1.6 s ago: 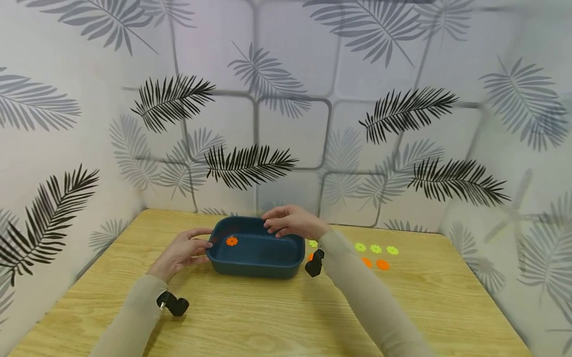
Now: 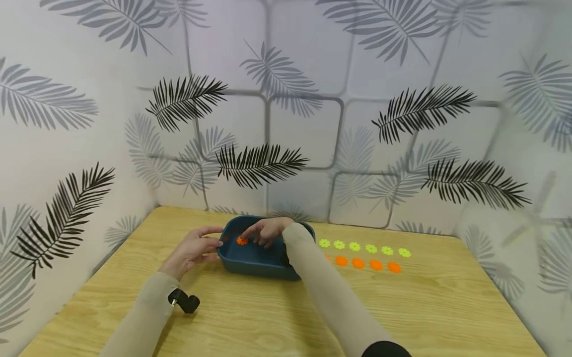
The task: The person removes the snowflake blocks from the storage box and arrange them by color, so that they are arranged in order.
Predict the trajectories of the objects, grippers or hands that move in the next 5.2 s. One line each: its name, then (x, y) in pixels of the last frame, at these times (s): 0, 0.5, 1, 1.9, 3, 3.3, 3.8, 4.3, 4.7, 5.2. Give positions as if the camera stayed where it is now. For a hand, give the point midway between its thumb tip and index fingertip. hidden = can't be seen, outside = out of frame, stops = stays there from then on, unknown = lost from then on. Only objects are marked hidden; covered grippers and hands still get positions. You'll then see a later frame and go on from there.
orange snowflake block: (242, 241) (247, 245) (250, 251) (256, 249) (263, 233) (269, 231) (285, 234) (295, 233) (304, 233) (316, 244)
right hand: (255, 235) (254, 239) (256, 245) (259, 246) (265, 230) (271, 229) (285, 231) (295, 228) (305, 229) (315, 239)

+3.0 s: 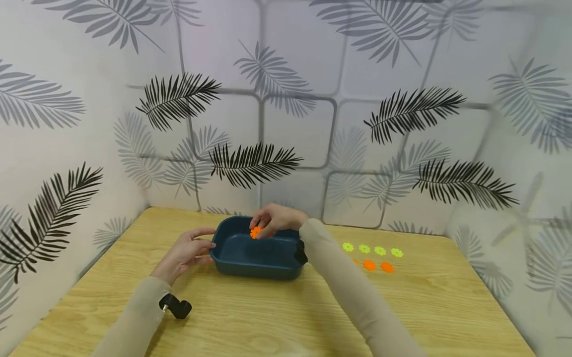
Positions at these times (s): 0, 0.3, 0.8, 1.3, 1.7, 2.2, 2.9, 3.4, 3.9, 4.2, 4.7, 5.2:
orange snowflake block: (256, 232) (262, 231) (279, 233) (288, 232) (298, 232) (309, 243) (337, 253) (354, 255) (371, 257) (383, 257) (397, 261) (404, 262)
right hand: (258, 229) (264, 228) (279, 230) (288, 227) (298, 228) (308, 239) (334, 247) (350, 248) (365, 251) (376, 251) (388, 254) (393, 256)

